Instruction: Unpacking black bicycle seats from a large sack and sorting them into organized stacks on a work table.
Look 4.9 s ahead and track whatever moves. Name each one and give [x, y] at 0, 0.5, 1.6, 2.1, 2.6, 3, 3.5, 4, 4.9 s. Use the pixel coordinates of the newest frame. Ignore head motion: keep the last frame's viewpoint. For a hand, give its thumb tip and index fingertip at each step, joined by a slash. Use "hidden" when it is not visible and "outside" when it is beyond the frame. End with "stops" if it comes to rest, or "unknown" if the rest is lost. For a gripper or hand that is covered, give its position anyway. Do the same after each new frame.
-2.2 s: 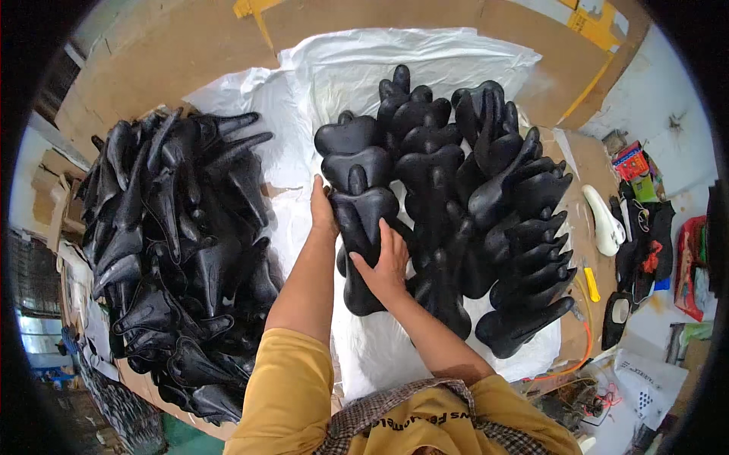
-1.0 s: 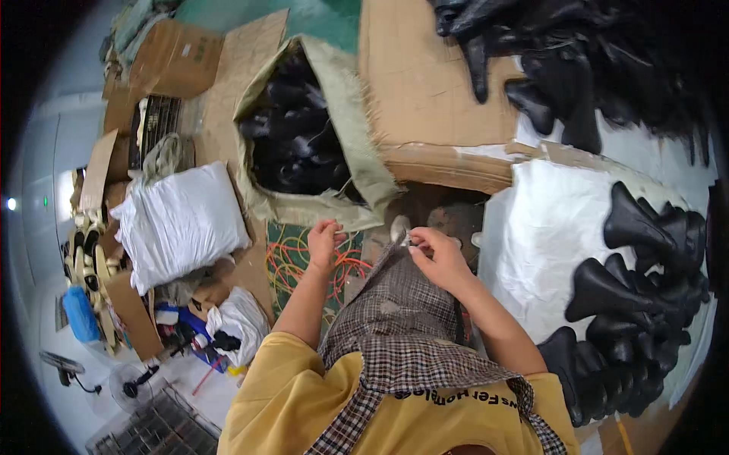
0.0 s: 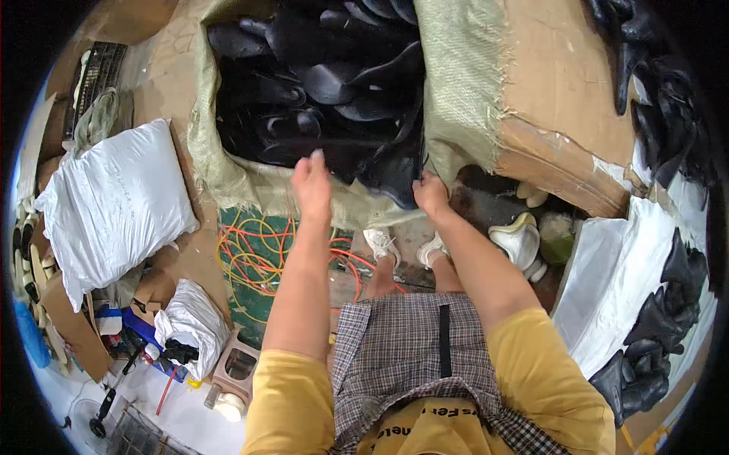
green woven sack: [342, 108] [329, 70] [329, 70] [329, 70] [329, 70] [329, 70] [329, 70] [323, 64] [299, 23]
black bicycle seat: [325, 154] [420, 346] [658, 339] [651, 334] [683, 263] [679, 266] [679, 266] hidden hidden
black bicycle seat: [393, 168] [458, 309] [675, 311] [664, 305] [659, 354] [644, 330] [678, 344] hidden hidden
bunch of black bicycle seats: hidden hidden hidden hidden hidden hidden hidden [358, 84] [384, 100]
left hand: [317, 152]/[323, 164] [423, 254]/[452, 234] [638, 365]/[660, 340] [645, 351]/[664, 327] [680, 290]/[691, 258] [610, 213]/[609, 190] [335, 195]/[332, 190] [412, 155]/[399, 163] [384, 142]/[387, 141]
right hand: [414, 182]/[422, 171] [448, 306]/[422, 288] [697, 313]/[699, 297] [656, 330]/[666, 309] [652, 383]/[654, 368] [658, 350]/[669, 333] [453, 231]/[445, 198] [460, 10]/[455, 6] [421, 63]/[383, 27]

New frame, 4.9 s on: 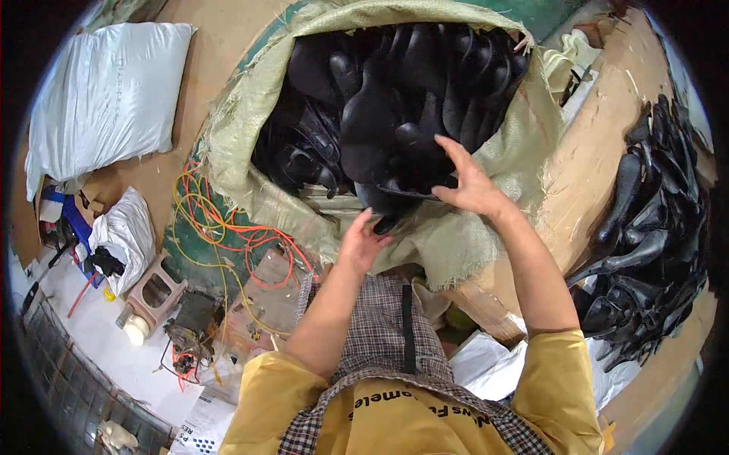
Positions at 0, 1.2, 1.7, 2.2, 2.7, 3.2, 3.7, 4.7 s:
bunch of black bicycle seats: [393, 171] [441, 143] [435, 153] [392, 116] [385, 126] [355, 135] [356, 141] [336, 116]
left hand: [374, 218]/[376, 211] [415, 177]/[415, 161] [428, 167]/[413, 154] [368, 56]/[349, 55] [336, 112]/[311, 110] [326, 81]/[313, 90] [324, 117]/[321, 110] [304, 170]/[306, 97]
right hand: [441, 191]/[438, 140] [529, 144]/[525, 100] [529, 193]/[527, 162] [420, 111]/[458, 53] [384, 143]/[435, 97] [354, 160]/[406, 106] [371, 163]/[401, 123] [372, 177]/[415, 112]

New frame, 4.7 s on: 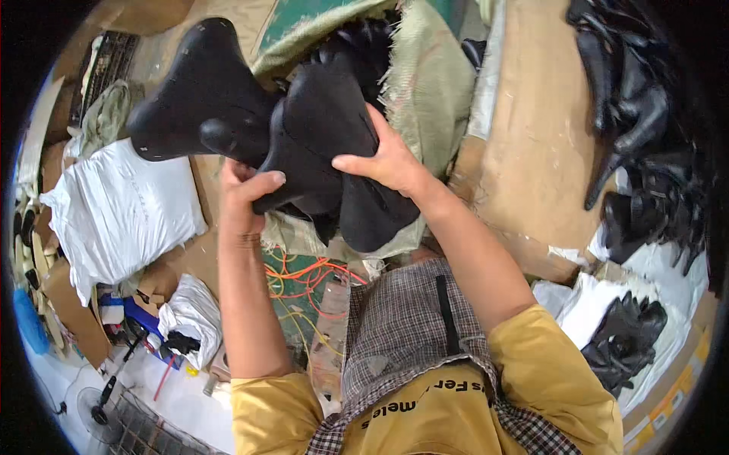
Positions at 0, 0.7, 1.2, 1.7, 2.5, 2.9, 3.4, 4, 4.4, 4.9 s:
metal spray gun: hidden [526, 436] [526, 436] [526, 436] [520, 428] outside outside outside outside outside
bunch of black bicycle seats: [302, 136] [691, 345] [631, 397] [599, 374] [607, 369] stops
black bicycle seat: hidden hidden hidden hidden [598, 385] [622, 400] [627, 380] [662, 337] hidden hidden
black bicycle seat: hidden hidden hidden hidden [569, 355] [569, 355] [569, 355] [569, 355] [558, 354] [618, 358]
right hand: [338, 166]/[358, 103] [651, 390]/[671, 379] [616, 410]/[601, 423] [592, 382]/[584, 398] [506, 424]/[519, 429] outside outside outside outside outside

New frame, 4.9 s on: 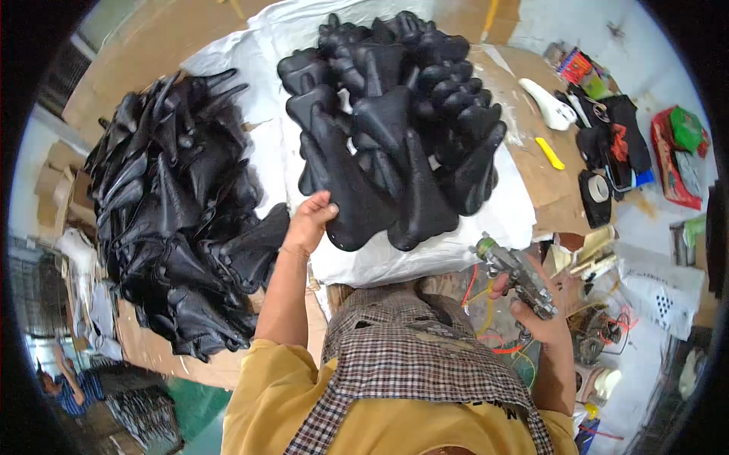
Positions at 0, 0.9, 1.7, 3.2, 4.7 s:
metal spray gun: [516, 274] [551, 326] [558, 329] [510, 265] [553, 263]
black bicycle seat: [347, 193] [339, 214] hidden hidden hidden
black bicycle seat: [421, 205] [421, 205] [427, 190] hidden hidden
black bicycle seat: hidden hidden hidden [382, 99] [336, 103]
left hand: [335, 209]/[334, 196] [320, 224]/[322, 210] [421, 202]/[420, 186] [221, 109]/[218, 104] [315, 98]/[316, 97]
right hand: [509, 305]/[516, 254] [546, 347]/[552, 308] [553, 352]/[561, 310] [497, 288]/[508, 243] [531, 290]/[551, 240]

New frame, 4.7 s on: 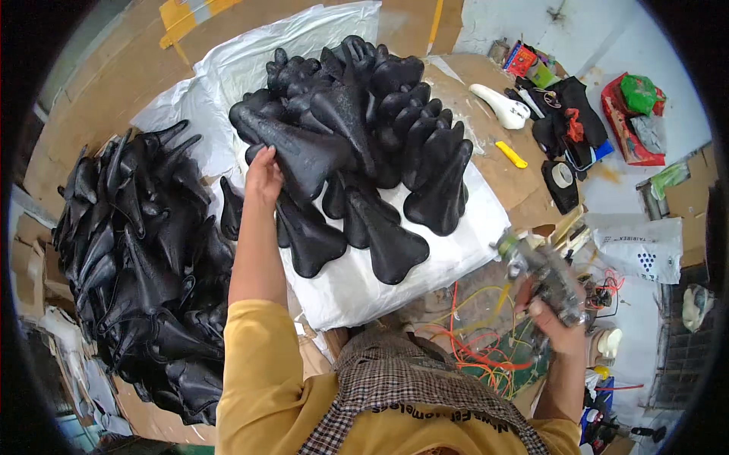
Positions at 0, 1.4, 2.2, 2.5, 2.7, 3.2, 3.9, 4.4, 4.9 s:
metal spray gun: [542, 274] [481, 301] [470, 314] [473, 301] [490, 288] [525, 302] [538, 342] [550, 338] [531, 319]
black bicycle seat: [388, 239] [388, 239] [388, 239] [388, 239] [388, 239] [388, 239] [388, 239] [383, 237] [311, 256]
black bicycle seat: [231, 210] [232, 211] [261, 225] [299, 226] [112, 167] hidden hidden hidden hidden
black bicycle seat: hidden [373, 170] [373, 170] [373, 170] [373, 170] [375, 170] [300, 233] hidden hidden
left hand: [271, 147]/[272, 145] [251, 195]/[242, 206] [252, 253]/[254, 231] [288, 237]/[288, 221] [118, 197]/[123, 188] [358, 177]/[357, 168] [282, 260]/[278, 238] [371, 249]/[367, 241] [307, 276]/[302, 262]
right hand: [531, 308]/[537, 255] [470, 331]/[483, 285] [464, 347]/[463, 296] [470, 330]/[471, 281] [487, 319]/[487, 271] [521, 330]/[520, 283] [534, 367]/[533, 328] [545, 368]/[548, 319] [521, 340]/[519, 302]

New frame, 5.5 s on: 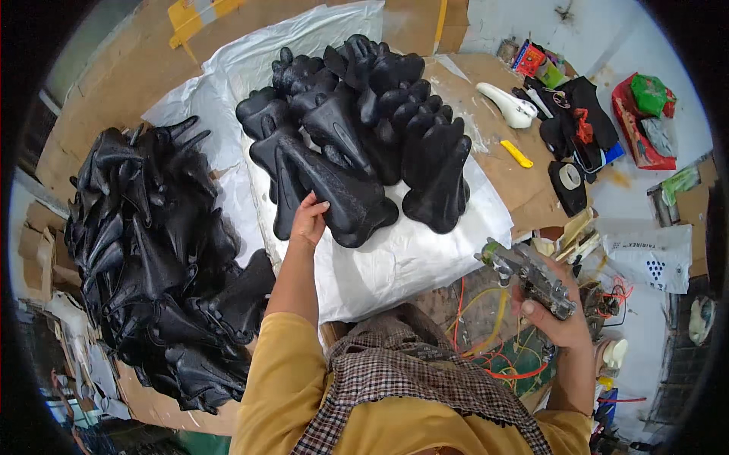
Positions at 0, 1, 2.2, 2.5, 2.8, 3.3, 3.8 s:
metal spray gun: [527, 276] [479, 192] [473, 247] [467, 250] [470, 257] [417, 275] [418, 264]
black bicycle seat: hidden [348, 167] [348, 167] [348, 167] [338, 178] [194, 157] hidden
left hand: [327, 206]/[325, 190] [271, 155]/[281, 133] [211, 120]/[207, 114] [147, 183]/[146, 178] [323, 174]/[319, 160] [196, 180]/[194, 166] [262, 199]/[268, 187]
right hand: [521, 310]/[525, 255] [472, 214]/[475, 180] [465, 275]/[471, 233] [456, 275]/[463, 235] [460, 285]/[468, 236] [414, 305]/[412, 264] [416, 297]/[416, 247]

